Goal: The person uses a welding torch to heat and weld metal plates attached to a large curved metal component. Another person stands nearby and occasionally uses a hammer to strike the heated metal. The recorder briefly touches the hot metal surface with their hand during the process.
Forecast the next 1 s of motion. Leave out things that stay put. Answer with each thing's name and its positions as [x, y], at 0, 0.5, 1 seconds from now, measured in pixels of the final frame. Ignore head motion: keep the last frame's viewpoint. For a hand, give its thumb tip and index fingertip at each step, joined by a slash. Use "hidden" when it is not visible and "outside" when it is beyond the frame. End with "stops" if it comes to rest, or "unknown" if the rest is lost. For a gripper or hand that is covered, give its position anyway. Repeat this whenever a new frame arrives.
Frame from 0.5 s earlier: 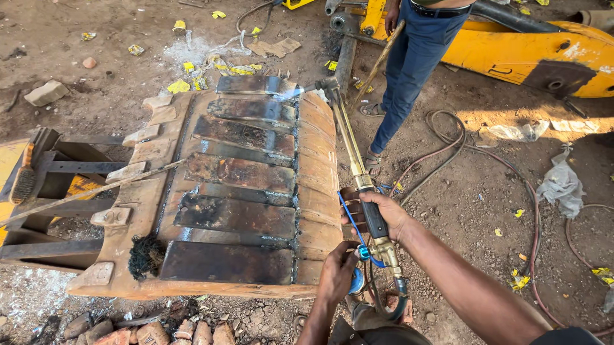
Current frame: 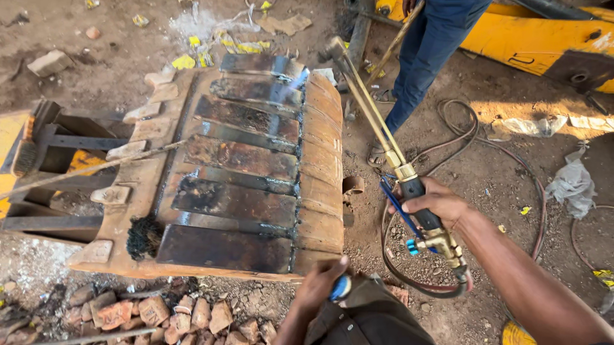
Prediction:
brass gas welding torch with black grip: [405, 173] [385, 176] [371, 187]
left hand: [346, 263]/[353, 275] [336, 326]/[324, 312] unknown
right hand: [405, 210]/[397, 195] [393, 205]/[383, 191] [385, 212]/[378, 201]

